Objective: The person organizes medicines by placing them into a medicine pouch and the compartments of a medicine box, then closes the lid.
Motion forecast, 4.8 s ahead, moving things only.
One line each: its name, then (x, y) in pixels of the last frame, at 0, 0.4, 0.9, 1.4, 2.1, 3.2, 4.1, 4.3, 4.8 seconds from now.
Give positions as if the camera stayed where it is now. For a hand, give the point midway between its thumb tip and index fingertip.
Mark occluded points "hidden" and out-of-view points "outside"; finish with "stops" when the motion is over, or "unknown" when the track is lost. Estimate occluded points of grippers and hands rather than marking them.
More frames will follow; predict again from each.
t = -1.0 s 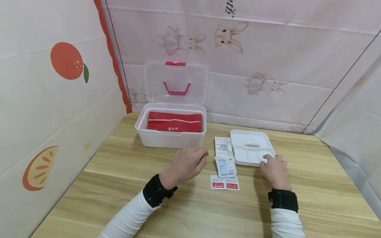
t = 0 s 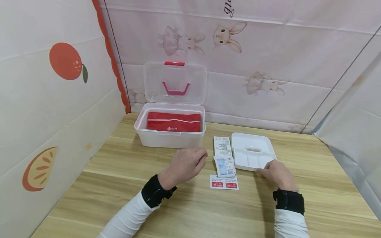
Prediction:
white compartment tray: (254, 151) (255, 160) (250, 166) (252, 166) (261, 165) (244, 173) (238, 175) stops
white medicine carton: (222, 147) (222, 147) (217, 150) (217, 150) (217, 150) (214, 150) (209, 149) stops
blue and white medicine packet: (224, 167) (225, 171) (219, 176) (219, 175) (219, 175) (211, 177) (203, 178) stops
red and white twin sachet: (224, 182) (223, 186) (222, 192) (222, 192) (222, 192) (217, 193) (207, 195) stops
right hand: (259, 174) (264, 178) (258, 185) (241, 160) (253, 164) (238, 175) (231, 183) stops

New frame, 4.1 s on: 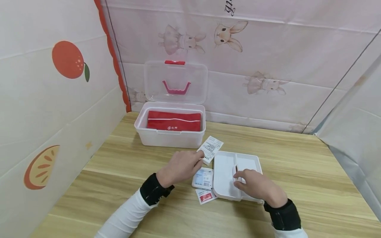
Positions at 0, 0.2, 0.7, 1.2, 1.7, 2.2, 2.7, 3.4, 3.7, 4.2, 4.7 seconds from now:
white medicine carton: (210, 149) (210, 149) (210, 149) (211, 148) (211, 148) (210, 148) (211, 146) (223, 131) (228, 130) (234, 145) (233, 152)
left hand: (200, 161) (200, 159) (201, 159) (207, 157) (206, 157) (204, 157) (205, 153) (213, 142) (218, 144) (224, 157) (225, 163)
right hand: (231, 183) (231, 182) (231, 182) (232, 182) (232, 182) (231, 182) (231, 182) (231, 160) (231, 148) (229, 155) (230, 160)

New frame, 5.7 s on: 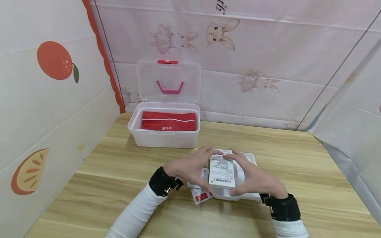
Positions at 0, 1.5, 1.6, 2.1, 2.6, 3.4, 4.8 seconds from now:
blue and white medicine packet: (201, 176) hidden hidden hidden hidden (201, 178) (209, 160)
left hand: (215, 172) (216, 172) (216, 174) (213, 177) (215, 180) (197, 177) (207, 164)
right hand: (223, 174) (228, 182) (228, 182) (228, 182) (228, 184) (227, 182) (213, 169)

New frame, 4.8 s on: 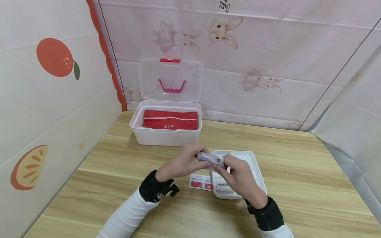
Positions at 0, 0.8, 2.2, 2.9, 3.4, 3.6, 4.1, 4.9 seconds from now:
blue and white medicine packet: (210, 159) (214, 158) (215, 153) (218, 155) (220, 155) (220, 156) (220, 156) (239, 151)
left hand: (209, 163) (210, 149) (212, 153) (212, 155) (214, 151) (214, 150) (212, 155) (230, 146)
right hand: (214, 168) (214, 162) (218, 154) (219, 157) (223, 154) (222, 154) (223, 156) (241, 145)

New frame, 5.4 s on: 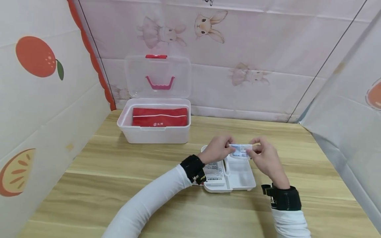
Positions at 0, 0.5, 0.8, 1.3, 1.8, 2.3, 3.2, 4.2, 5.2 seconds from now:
blue and white medicine packet: (240, 151) (237, 148) (234, 151) (232, 154) (235, 154) (234, 156) (231, 155) stops
left hand: (231, 148) (230, 147) (227, 147) (225, 148) (226, 154) (227, 159) (226, 161) (180, 179) (181, 181)
right hand: (246, 146) (241, 144) (239, 149) (236, 151) (235, 151) (233, 154) (230, 161) (237, 153) (233, 154)

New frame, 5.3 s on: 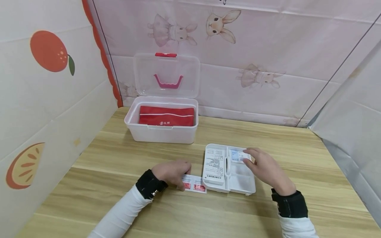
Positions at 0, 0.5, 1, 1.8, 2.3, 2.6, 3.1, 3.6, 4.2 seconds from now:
white compartment tray: (229, 169) (229, 169) (229, 169) (229, 169) (229, 169) (229, 169) (229, 169) (229, 169) (226, 158)
white medicine carton: (214, 166) (214, 166) (214, 166) (214, 166) (214, 166) (214, 166) (214, 166) (215, 165) (203, 151)
blue and white medicine packet: (239, 157) (239, 156) (239, 156) (239, 156) (239, 156) (239, 156) (239, 156) (240, 157) (240, 144)
red and white twin sachet: (194, 184) (189, 179) (205, 171) (249, 162) (243, 183) (241, 182) (241, 184) (241, 185) (236, 179)
left hand: (184, 183) (184, 175) (204, 169) (208, 160) (208, 168) (206, 172) (205, 174) (205, 167) (199, 158)
right hand: (240, 156) (211, 168) (204, 172) (248, 161) (243, 178) (243, 178) (242, 179) (242, 179) (242, 175)

